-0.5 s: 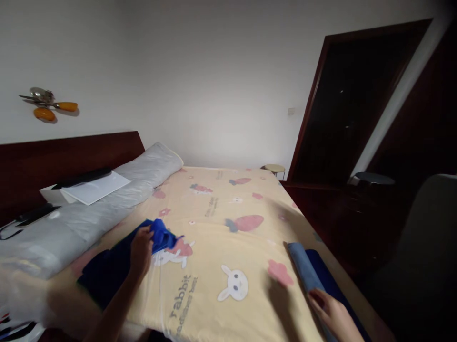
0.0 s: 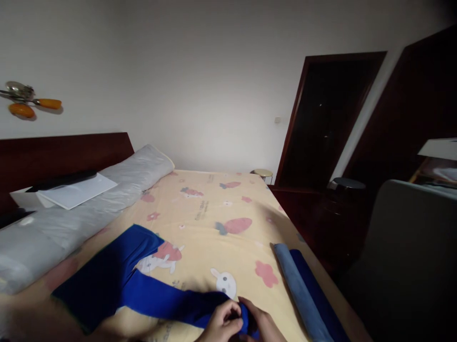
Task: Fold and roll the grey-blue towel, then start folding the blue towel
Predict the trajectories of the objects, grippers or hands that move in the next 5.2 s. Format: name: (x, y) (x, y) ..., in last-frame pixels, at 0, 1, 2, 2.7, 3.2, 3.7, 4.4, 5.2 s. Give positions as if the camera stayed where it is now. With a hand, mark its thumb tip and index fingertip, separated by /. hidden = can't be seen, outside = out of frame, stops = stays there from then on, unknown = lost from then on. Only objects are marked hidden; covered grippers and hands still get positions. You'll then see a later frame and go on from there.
bright blue towel: (189, 306) (213, 302) (209, 303) (221, 232) (212, 273) (211, 285) (209, 294) (210, 286)
right hand: (242, 340)/(234, 301) (284, 289)/(283, 292) (284, 285)/(286, 293) (294, 230)/(292, 228) (285, 308)/(284, 314) (303, 341)/(296, 340) outside (251, 310)/(250, 290)

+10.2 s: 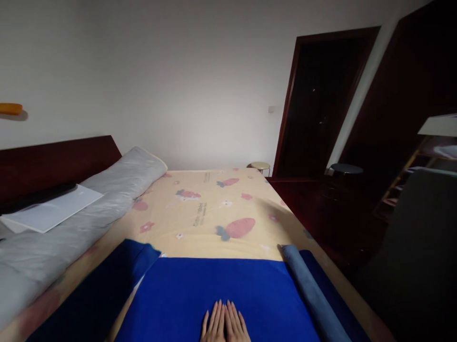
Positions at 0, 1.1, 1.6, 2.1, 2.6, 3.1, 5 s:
right hand: (229, 329)/(219, 308) (270, 338)/(264, 310) unknown

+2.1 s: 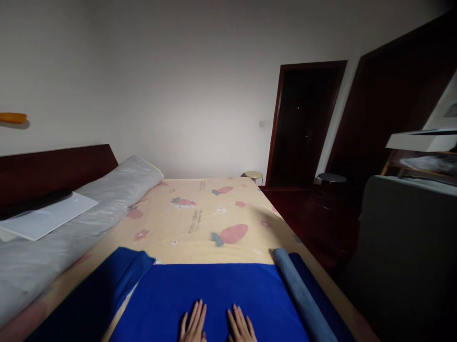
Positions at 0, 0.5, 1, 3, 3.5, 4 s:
bright blue towel: (213, 304) (213, 304) (213, 304) (213, 304) (217, 301) (222, 296)
left hand: (195, 337)/(206, 305) (210, 296)/(215, 280) (158, 270)/(151, 264) (190, 306)/(193, 289) (215, 267)/(218, 268) (211, 267)/(214, 264)
right hand: (232, 332)/(226, 311) (222, 298)/(220, 280) (266, 278)/(274, 268) (236, 327)/(235, 309) unknown

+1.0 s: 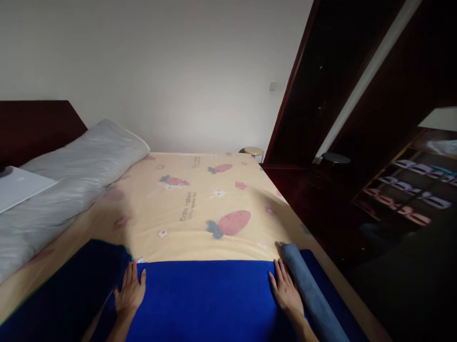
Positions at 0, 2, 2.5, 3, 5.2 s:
bright blue towel: (207, 304) (207, 304) (212, 297) (218, 290) (200, 309)
left hand: (140, 270)/(132, 261) (181, 316)/(185, 292) (212, 267)/(216, 265) (207, 264)/(210, 259) (117, 297)/(118, 278)
right hand: (270, 275)/(278, 262) (235, 333)/(234, 311) unknown

